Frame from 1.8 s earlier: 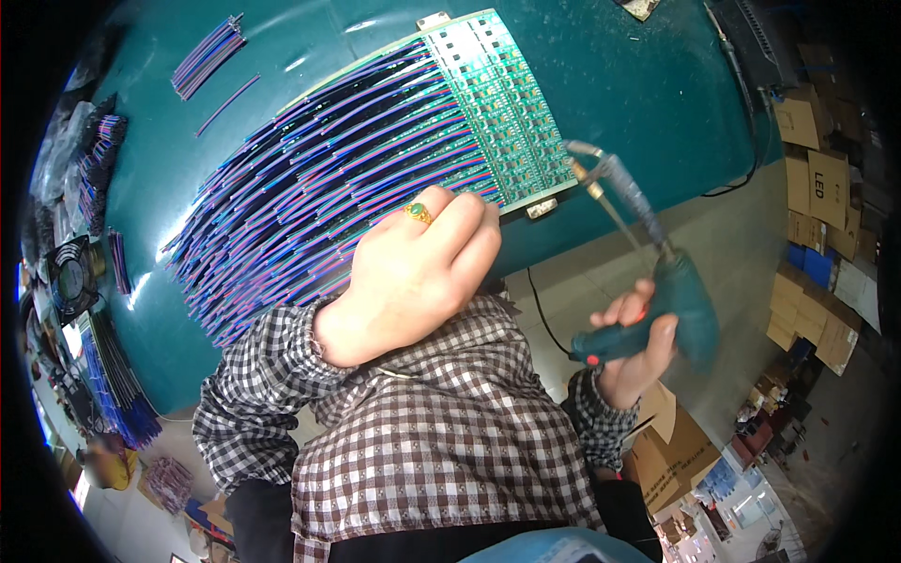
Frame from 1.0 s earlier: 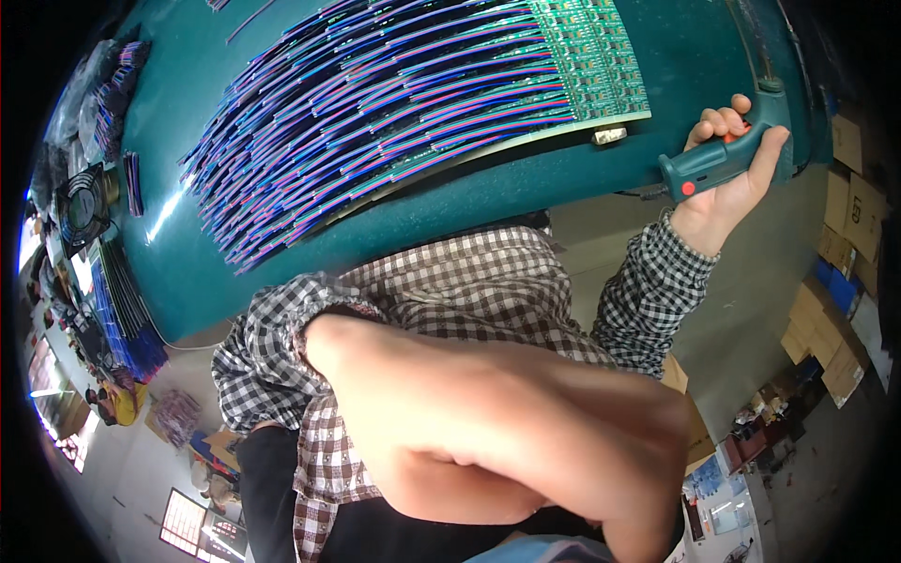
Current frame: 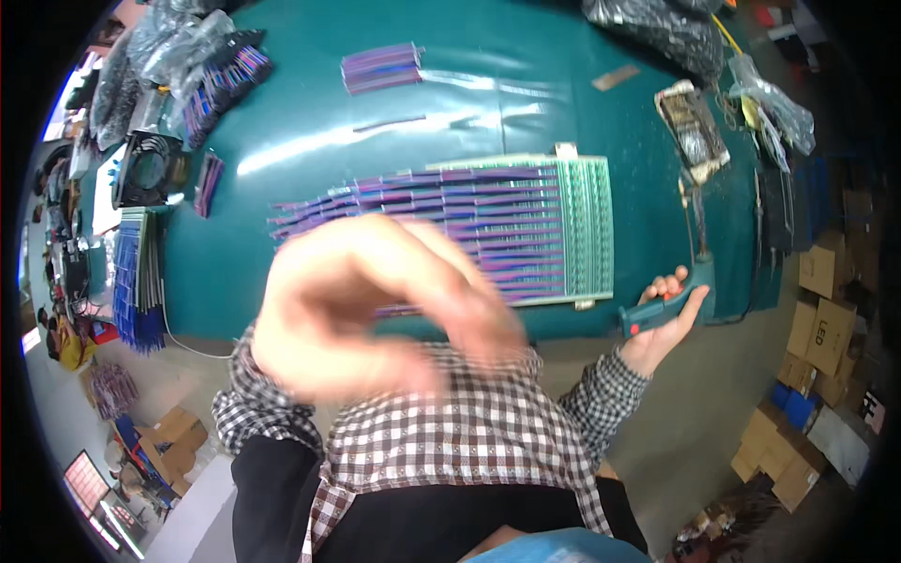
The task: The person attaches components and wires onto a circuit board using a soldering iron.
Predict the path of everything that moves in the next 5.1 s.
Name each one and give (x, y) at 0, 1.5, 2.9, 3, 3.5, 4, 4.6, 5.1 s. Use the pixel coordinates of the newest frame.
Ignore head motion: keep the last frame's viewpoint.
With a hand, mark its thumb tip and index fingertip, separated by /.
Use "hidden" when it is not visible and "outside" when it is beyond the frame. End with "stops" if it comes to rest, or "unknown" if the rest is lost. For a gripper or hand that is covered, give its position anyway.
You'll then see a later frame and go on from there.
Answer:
teal soldering gun: (700, 270) (713, 259) (651, 303) (651, 305) (657, 303) (661, 301) (653, 304) (655, 306)
left hand: (442, 364)/(475, 280) (551, 207)/(577, 183) stops
right hand: (707, 291)/(683, 276) (708, 279)/(685, 258) (613, 330)/(636, 309) (607, 332)/(637, 310) (627, 326)/(639, 307) (634, 323)/(640, 306) (624, 323)/(636, 310) (621, 327)/(634, 312)

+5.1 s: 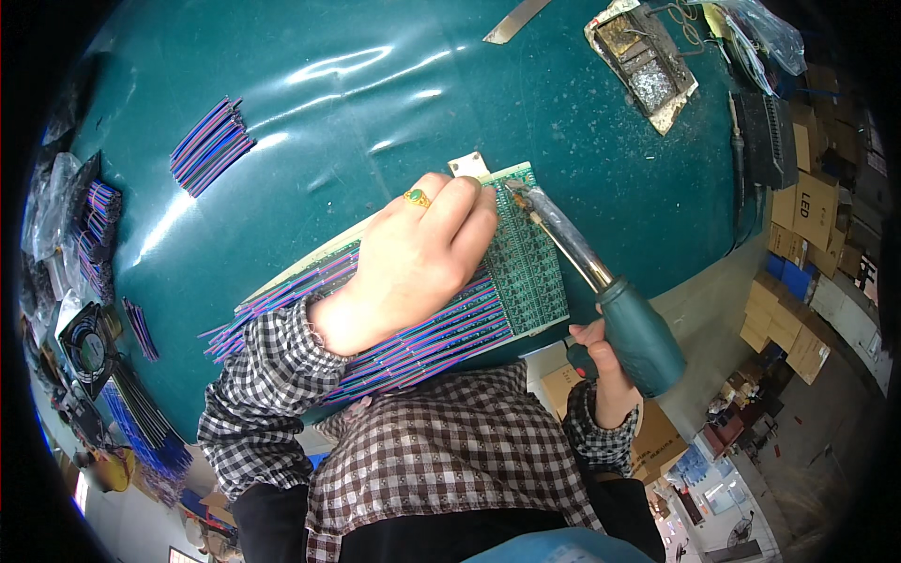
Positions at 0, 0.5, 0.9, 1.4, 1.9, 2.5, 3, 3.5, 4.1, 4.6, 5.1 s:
teal soldering gun: (619, 300) (624, 303) (622, 301) (622, 303) (621, 302) (616, 301) (625, 305) (620, 304) (626, 305) (670, 291) (668, 276)
small bunch of ribbon wires: (221, 159) (221, 159) (221, 159) (221, 159) (221, 159) (221, 159) (221, 159) (221, 159) (221, 159) (221, 159) (234, 178)
right hand: (581, 341)/(596, 302) (594, 348)/(606, 299) (588, 347)/(598, 306) (587, 349)/(601, 305) (587, 343)/(600, 304) (579, 343)/(594, 305) (592, 348)/(606, 301) (577, 350)/(588, 326) (589, 347)/(604, 303) (657, 328)/(638, 288) (663, 308)/(639, 275)

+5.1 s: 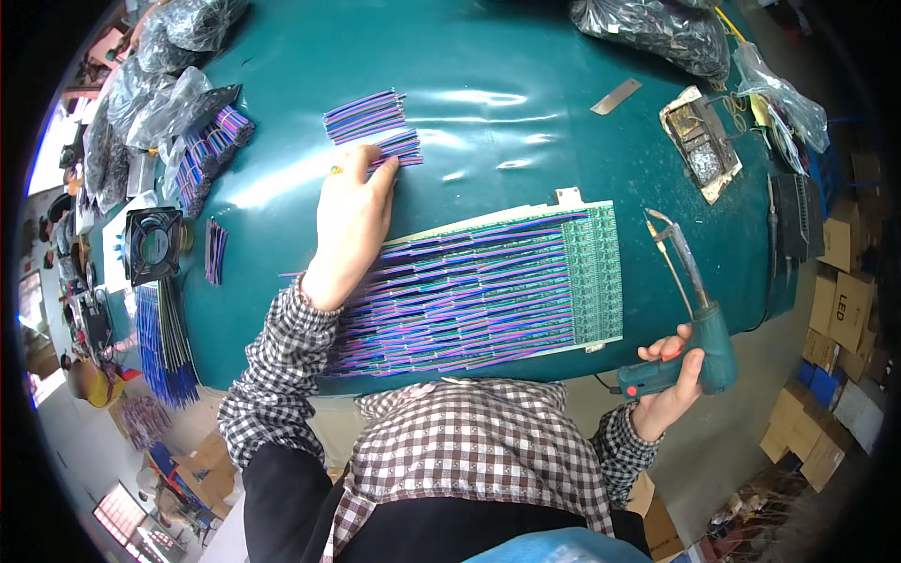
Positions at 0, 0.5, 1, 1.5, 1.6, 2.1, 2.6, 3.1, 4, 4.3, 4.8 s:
teal soldering gun: (708, 324) (708, 328) (710, 332) (709, 333) (707, 336) (688, 344) (672, 349) (663, 345) stops
left hand: (388, 178)/(391, 155) (396, 175)/(390, 166) (391, 157)/(394, 142) (550, 258)/(578, 228) (551, 259)/(577, 232) (552, 261)/(578, 233) (563, 253)/(576, 238) unknown
right hand: (702, 349)/(684, 324) (701, 352)/(685, 329) (701, 357)/(682, 332) (701, 360)/(681, 335) (698, 365)/(680, 340) (673, 375)/(665, 344) (641, 381)/(650, 350) (630, 377)/(644, 348) stops

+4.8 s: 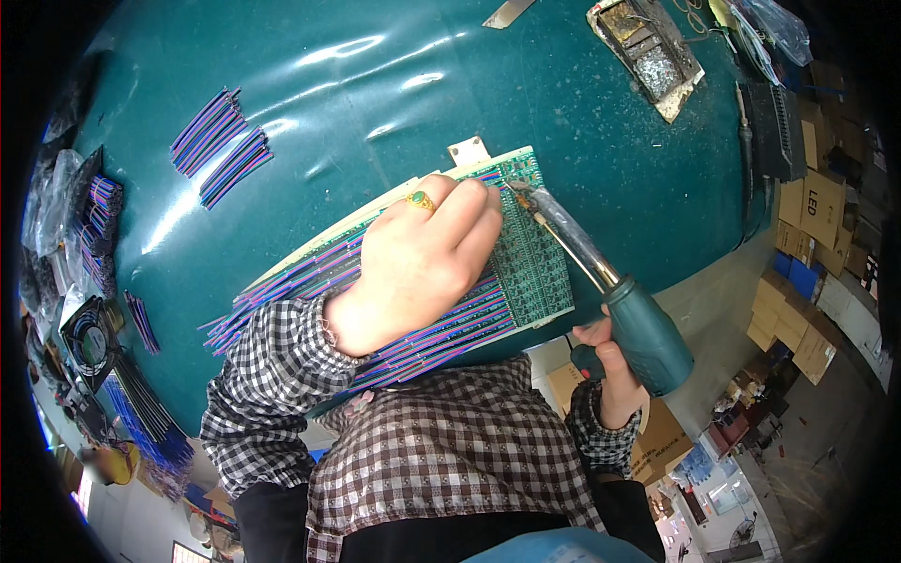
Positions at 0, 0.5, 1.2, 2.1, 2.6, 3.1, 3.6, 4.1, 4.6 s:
teal soldering gun: (628, 300) (626, 299) (633, 304) (634, 304) (631, 304) (631, 302) (638, 305) (652, 302) (673, 274)
right hand: (593, 346)/(605, 299) (593, 346)/(606, 301) (597, 350)/(609, 303) (599, 350)/(610, 305) (595, 350)/(608, 303) (595, 347)/(609, 302) (601, 350)/(615, 303) (623, 346)/(622, 297) (658, 313)/(643, 273)

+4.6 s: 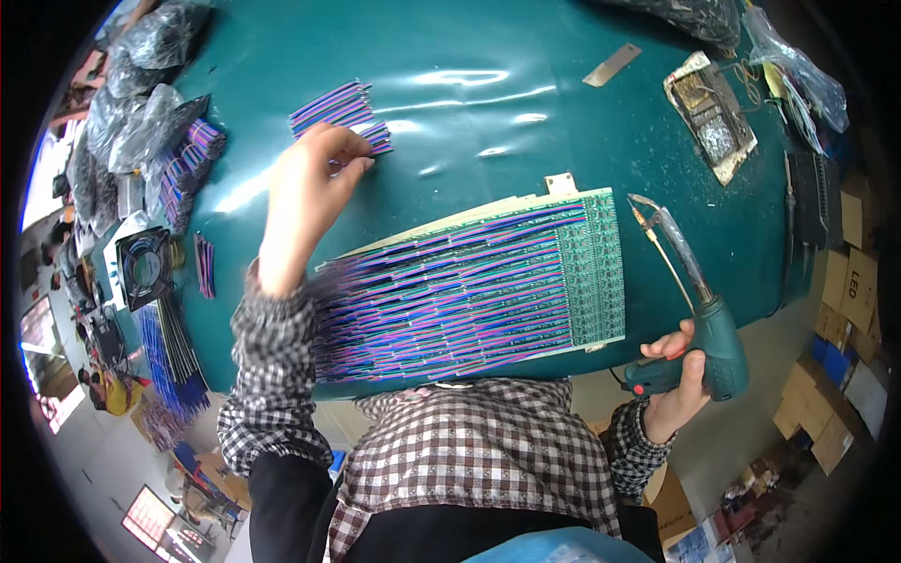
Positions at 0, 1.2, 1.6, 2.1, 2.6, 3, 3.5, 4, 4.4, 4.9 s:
teal soldering gun: (714, 320) (703, 334) (703, 347) (696, 351) (688, 353) (674, 350) stops
left hand: (363, 159)/(359, 149) (446, 191)/(463, 175) (547, 254)/(571, 224) (550, 254)/(571, 227) (547, 250)/(575, 230) (556, 249)/(571, 235) (558, 251)/(570, 237) (556, 255)/(572, 235) stops
right hand: (697, 352)/(688, 318) (687, 364)/(678, 333) (685, 377)/(677, 344) (677, 386)/(673, 347) (663, 386)/(665, 347) (639, 383)/(655, 345) (630, 378)/(646, 345) (626, 377)/(644, 347) (638, 379)/(654, 342) (630, 378)/(650, 346)

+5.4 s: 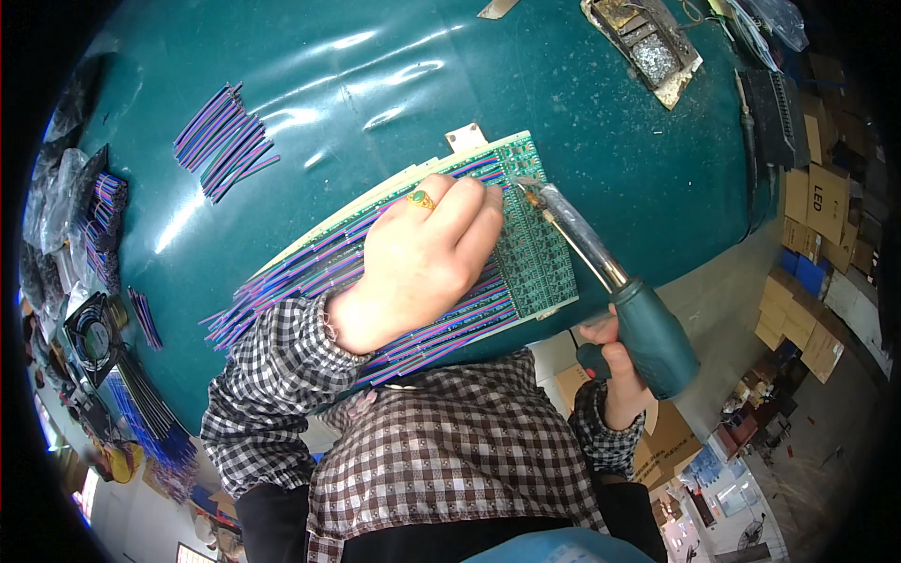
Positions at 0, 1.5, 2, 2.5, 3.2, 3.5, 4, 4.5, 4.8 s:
teal soldering gun: (638, 303) (638, 305) (634, 301) (631, 300) (659, 293) (682, 280) (672, 277) (672, 281) (670, 284)
purple-blue ribbon wire: (249, 172) (249, 172) (249, 172) (249, 172) (249, 172) (249, 172) (284, 170) (275, 159) (268, 150)
left hand: (478, 223)/(494, 195) (478, 225)/(492, 194) (479, 222)/(493, 196) (481, 220)/(493, 197) (471, 227)/(487, 198) (346, 241)/(359, 204) (273, 177)/(263, 172) (257, 163)/(254, 161) (247, 156)/(250, 139)
right hand: (594, 343)/(611, 299) (602, 346)/(616, 300) (599, 348)/(614, 301) (595, 345)/(611, 301) (635, 339)/(629, 290) (666, 321)/(653, 278) (663, 316)/(645, 277) (659, 319)/(642, 281) (656, 321)/(640, 284)

